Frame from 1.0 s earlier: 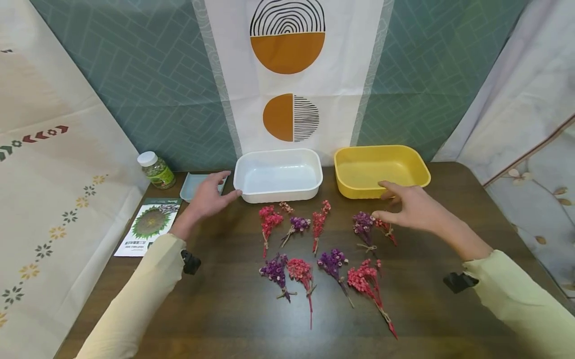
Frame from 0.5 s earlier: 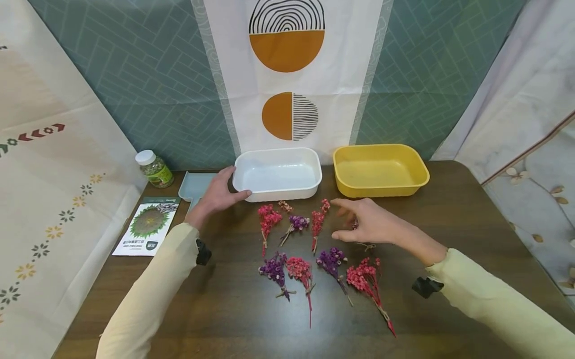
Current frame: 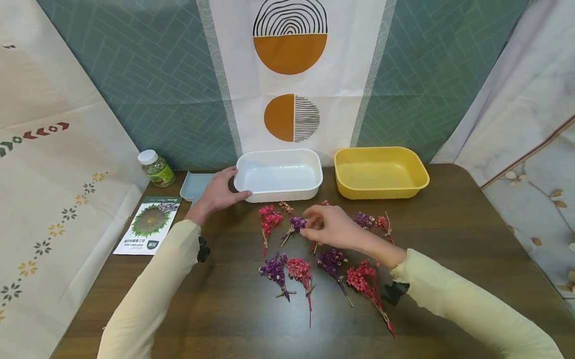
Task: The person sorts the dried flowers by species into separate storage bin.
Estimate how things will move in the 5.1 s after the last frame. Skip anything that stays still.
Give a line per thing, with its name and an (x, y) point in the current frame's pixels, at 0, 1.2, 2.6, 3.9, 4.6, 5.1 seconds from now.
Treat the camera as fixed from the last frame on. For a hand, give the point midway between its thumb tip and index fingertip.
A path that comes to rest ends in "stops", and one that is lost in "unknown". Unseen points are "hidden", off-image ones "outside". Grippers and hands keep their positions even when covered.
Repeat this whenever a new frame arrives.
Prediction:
pink-red dried flower sprig with pale offshoot: (269, 220) (264, 219) (259, 217) (265, 206) (267, 185) (269, 174)
right hand: (300, 226) (259, 226) (259, 225) (263, 215) (271, 194) (271, 180)

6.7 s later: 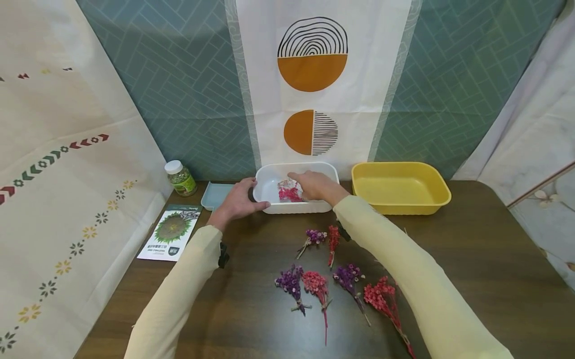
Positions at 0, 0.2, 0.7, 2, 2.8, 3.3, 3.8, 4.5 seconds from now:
slender red dried flower sprig: (333, 237) (333, 237) (333, 237) (333, 237) (334, 235) (335, 233) (336, 230) (340, 224)
right hand: (291, 185) (295, 178) (321, 184) (333, 234) (336, 233) (336, 234) (337, 230) (339, 225)

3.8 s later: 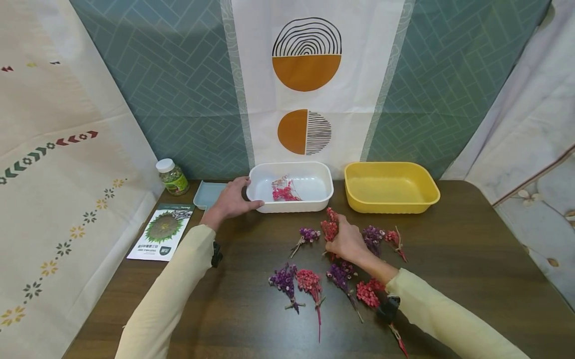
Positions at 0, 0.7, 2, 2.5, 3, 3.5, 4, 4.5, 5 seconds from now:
slender red dried flower sprig: (330, 228) (334, 222) (318, 191) (313, 184) (304, 176) (301, 180) (300, 184) stops
right hand: (330, 229) (332, 223) (317, 192) (311, 185) (303, 178) (299, 181) (300, 183) (306, 178) (318, 176)

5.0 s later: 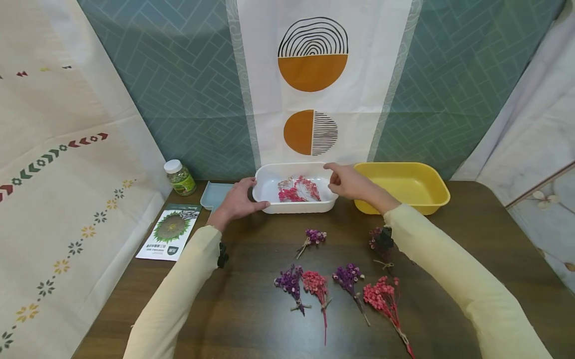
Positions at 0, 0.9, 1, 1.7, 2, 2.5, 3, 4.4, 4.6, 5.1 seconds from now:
short red dried flower sprig: hidden (402, 242) (402, 242) (402, 242) (402, 241) (403, 240) (406, 240) (362, 201) (349, 197) (326, 184)
right hand: (324, 177) (382, 200) (387, 206) (408, 239) (406, 242) (401, 243) (404, 243) (360, 206) (347, 200) (323, 188)

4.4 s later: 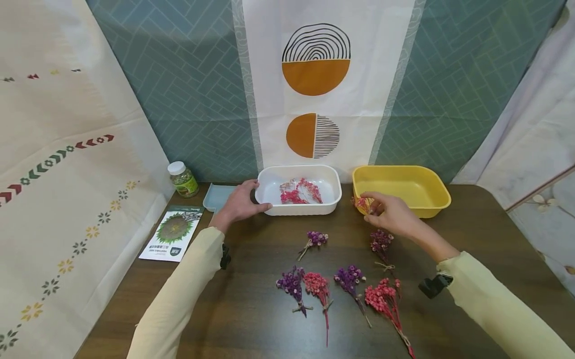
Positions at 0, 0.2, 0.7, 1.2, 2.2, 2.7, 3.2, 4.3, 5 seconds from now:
short red dried flower sprig: (364, 203) (350, 199) (328, 186) (310, 183) (305, 187) stops
right hand: (361, 208) (348, 202) (325, 190) (309, 185) (317, 187) (331, 217) (340, 254) (322, 298) (321, 299)

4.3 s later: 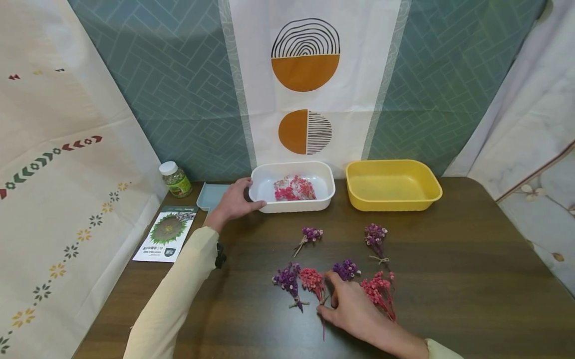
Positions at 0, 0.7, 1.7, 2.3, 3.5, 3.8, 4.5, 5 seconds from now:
long-stemmed coral dried flower sprig: (314, 284) (314, 286) (315, 282) (320, 257) (301, 210) (295, 201) (282, 185) (273, 179)
right hand: (317, 294) (316, 294) (317, 291) (323, 265) (303, 218) (295, 207) (282, 188) (276, 183)

